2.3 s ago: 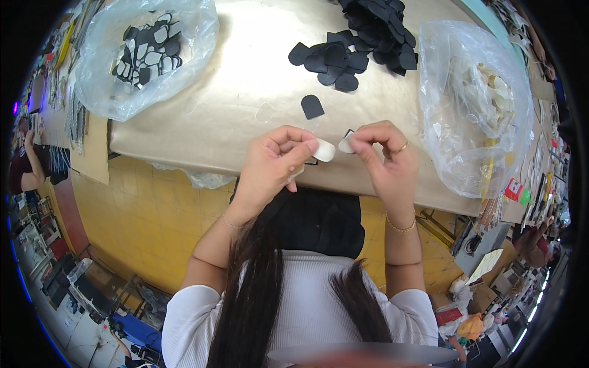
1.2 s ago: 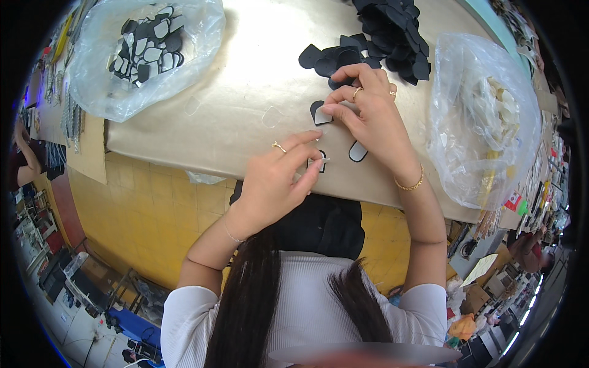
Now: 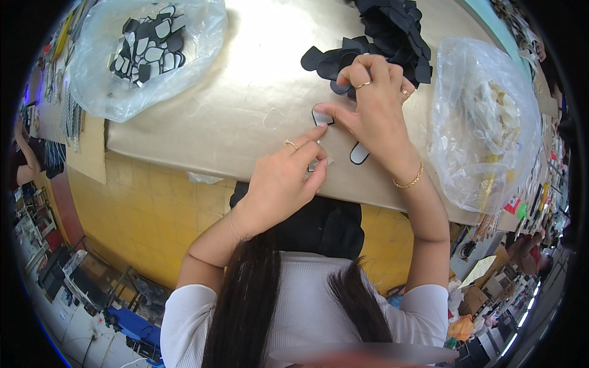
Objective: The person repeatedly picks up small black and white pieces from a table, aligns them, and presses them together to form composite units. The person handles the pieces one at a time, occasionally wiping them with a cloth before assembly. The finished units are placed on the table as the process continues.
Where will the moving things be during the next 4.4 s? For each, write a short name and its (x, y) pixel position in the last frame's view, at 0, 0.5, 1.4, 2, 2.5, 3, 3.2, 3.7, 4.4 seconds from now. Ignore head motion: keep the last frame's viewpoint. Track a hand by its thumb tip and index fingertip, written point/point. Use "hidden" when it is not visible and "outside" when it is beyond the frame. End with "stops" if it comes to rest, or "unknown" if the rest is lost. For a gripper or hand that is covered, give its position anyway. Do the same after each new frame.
white rounded piece: (324, 163) (321, 146) (333, 143) (317, 149) (346, 162) (395, 126) (399, 117) (372, 74) (320, 104)
black rounded piece: (312, 59) (312, 59) (312, 59) (312, 59) (312, 59) (319, 56) (314, 62) (301, 81) (280, 115)
bunch of white pieces: hidden (294, 174) (291, 179) (289, 182) (308, 188) hidden hidden hidden hidden
left hand: (322, 165)/(316, 160) (310, 141)/(311, 141) (319, 164)/(325, 140) (302, 139)/(305, 146) (334, 146)/(330, 159) (340, 63)/(328, 43) (332, 74)/(323, 57) (284, 81)/(288, 75) (262, 126)/(263, 109)
right hand: (326, 105)/(342, 84) (344, 148)/(352, 133) (335, 158)/(337, 155) (424, 156)/(426, 157) (367, 168)/(371, 151) (393, 132)/(396, 121) (397, 117)/(397, 110) (376, 71)/(372, 75) (325, 102)/(326, 100)

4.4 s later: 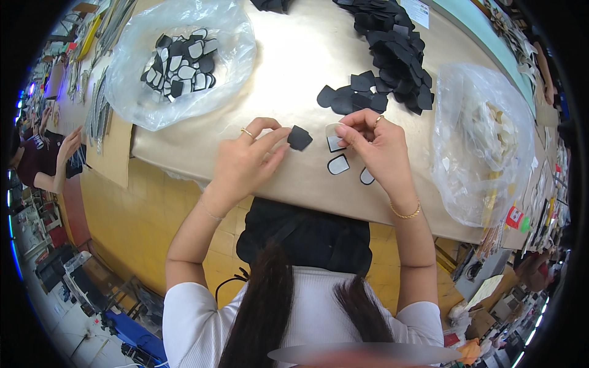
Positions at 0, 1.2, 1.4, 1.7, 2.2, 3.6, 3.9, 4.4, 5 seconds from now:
white rounded piece: (335, 130) (312, 143) (312, 143) (310, 143) (308, 142) (313, 145) (312, 142) (312, 142) hidden
black rounded piece: (299, 138) (305, 137) (305, 138) (304, 137) (304, 136) (310, 142) (311, 139) (311, 142) (319, 179)
white rounded piece: hidden hidden hidden hidden hidden hidden hidden (315, 153) (310, 136)
left hand: (282, 147)/(285, 132) (292, 172)/(302, 153) (292, 173)/(302, 154) (292, 174)/(302, 157) (291, 174)/(306, 150) (306, 158)/(304, 139) (309, 152)/(303, 133) (309, 153)/(303, 137) (308, 183)/(309, 175)
right hand: (339, 127)/(340, 126) (314, 136)/(321, 137) (313, 135)/(321, 139) (313, 136)/(320, 139) (312, 137)/(318, 140) (318, 148)/(323, 138) (318, 146)/(325, 138) (325, 157)/(331, 152) (316, 128)/(316, 121)

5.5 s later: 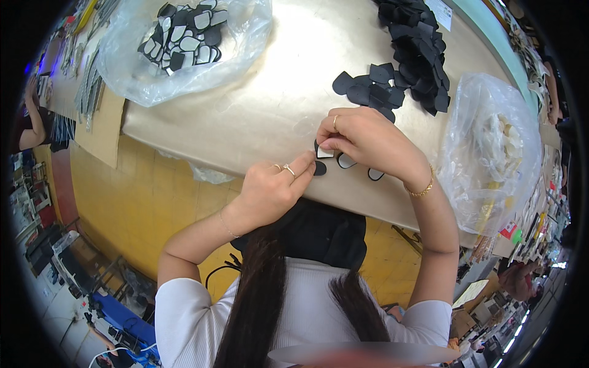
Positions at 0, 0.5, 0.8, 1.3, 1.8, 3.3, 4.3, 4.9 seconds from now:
black rounded piece: (319, 168) (319, 172) (321, 177) (324, 176) (324, 176) (322, 143) stops
black rounded piece: hidden hidden hidden hidden hidden (367, 109) (336, 156) (330, 162)
white rounded piece: hidden hidden hidden hidden hidden hidden (366, 157) (333, 162)
left hand: (302, 173)/(307, 165) (301, 177)/(306, 169) (301, 180)/(307, 173) (303, 182)/(303, 179) (309, 177)/(311, 170) (347, 103)/(346, 93) (327, 176)/(337, 167) (319, 194)/(327, 175)
right hand: (326, 144)/(326, 137) (323, 148)/(324, 140) (325, 148)/(325, 142) (327, 126)/(332, 106) (329, 148)/(330, 140) (373, 120)/(380, 117) (372, 155)/(375, 154) (338, 158)/(345, 159)

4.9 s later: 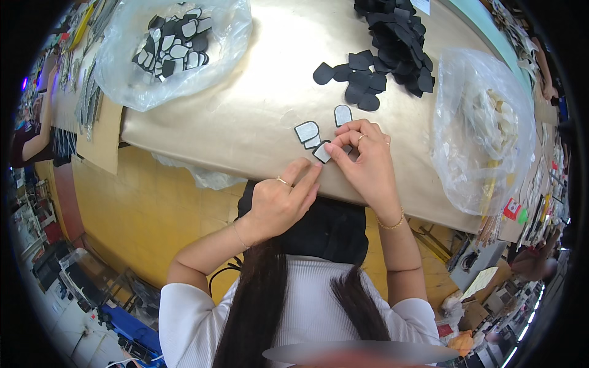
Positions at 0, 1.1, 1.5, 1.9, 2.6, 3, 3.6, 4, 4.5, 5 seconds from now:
white rounded piece: (306, 131) (306, 131) (306, 131) (315, 139) hidden hidden hidden hidden hidden hidden
black rounded piece: (306, 131) (306, 131) (306, 131) (315, 139) hidden hidden hidden hidden hidden hidden
bunch of white pieces: hidden hidden hidden hidden hidden (240, 129) (312, 143) (316, 155) (311, 147) (327, 172)
white rounded piece: hidden hidden hidden hidden hidden hidden hidden hidden (386, 139) (359, 153)
left hand: (313, 186)/(318, 165) (315, 185)/(322, 161) (311, 165)/(307, 132) (322, 156)/(312, 128) (177, 40)/(160, 31) (212, 76)/(246, 67) (316, 144)/(312, 137) (319, 154)/(313, 146) (309, 137)/(307, 130) (355, 156)/(355, 144)
right hand: (328, 148)/(335, 148) (343, 138)/(351, 128) (366, 160)/(380, 139) (350, 156)/(361, 138) (341, 122)/(346, 109) (261, 113)/(253, 96) (329, 151)/(330, 135) (337, 157)/(336, 144) (392, 136)/(390, 128) (358, 154)/(365, 141)

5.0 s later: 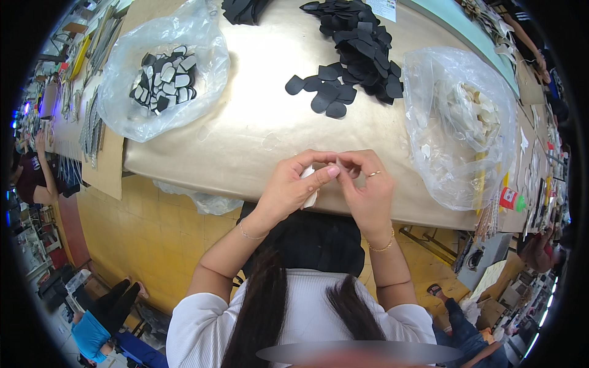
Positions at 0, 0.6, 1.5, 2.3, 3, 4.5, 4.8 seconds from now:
bunch of white pieces: (309, 187) (289, 162) (256, 123) hidden hidden hidden hidden
black rounded piece: hidden hidden (292, 118) (324, 179) stops
white rounded piece: (338, 166) (342, 146) (332, 110) (335, 179) (326, 183) stops
left hand: (333, 169)/(334, 158) (326, 134)/(322, 121) (282, 121)/(282, 118) (305, 204)/(313, 195) (302, 210)/(321, 192) (318, 194)/(325, 176) (324, 162)/(325, 145)
right hand: (337, 167)/(341, 154) (349, 142)/(353, 142) (334, 107)/(337, 102) (338, 172)/(341, 171) (329, 178)/(334, 176) (365, 151)/(365, 150) (364, 141)/(364, 140)

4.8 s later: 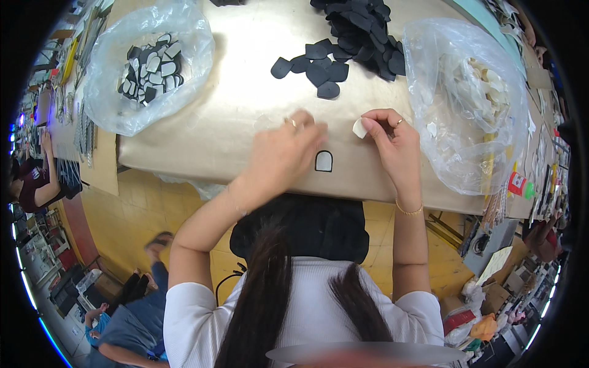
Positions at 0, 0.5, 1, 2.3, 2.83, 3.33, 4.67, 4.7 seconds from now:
black rounded piece: (329, 90) (331, 96) (320, 107) (320, 134) (320, 133) (322, 133) hidden hidden
white rounded piece: (360, 128) hidden hidden (320, 134) (320, 134) (322, 134) hidden hidden
left hand: (322, 142)/(322, 125) (316, 102)/(318, 94) (300, 116)/(308, 108) (302, 159)/(309, 146) (306, 156)/(313, 139) (313, 154)/(316, 137) (325, 127)/(335, 102) (319, 128)/(332, 103)
right hand: (365, 119)/(364, 118) (351, 86)/(354, 91) (334, 98)/(334, 100) (327, 130)/(330, 129) (325, 130)/(332, 130) (329, 137)/(336, 124) (360, 91)/(362, 90) (360, 91)/(361, 90)

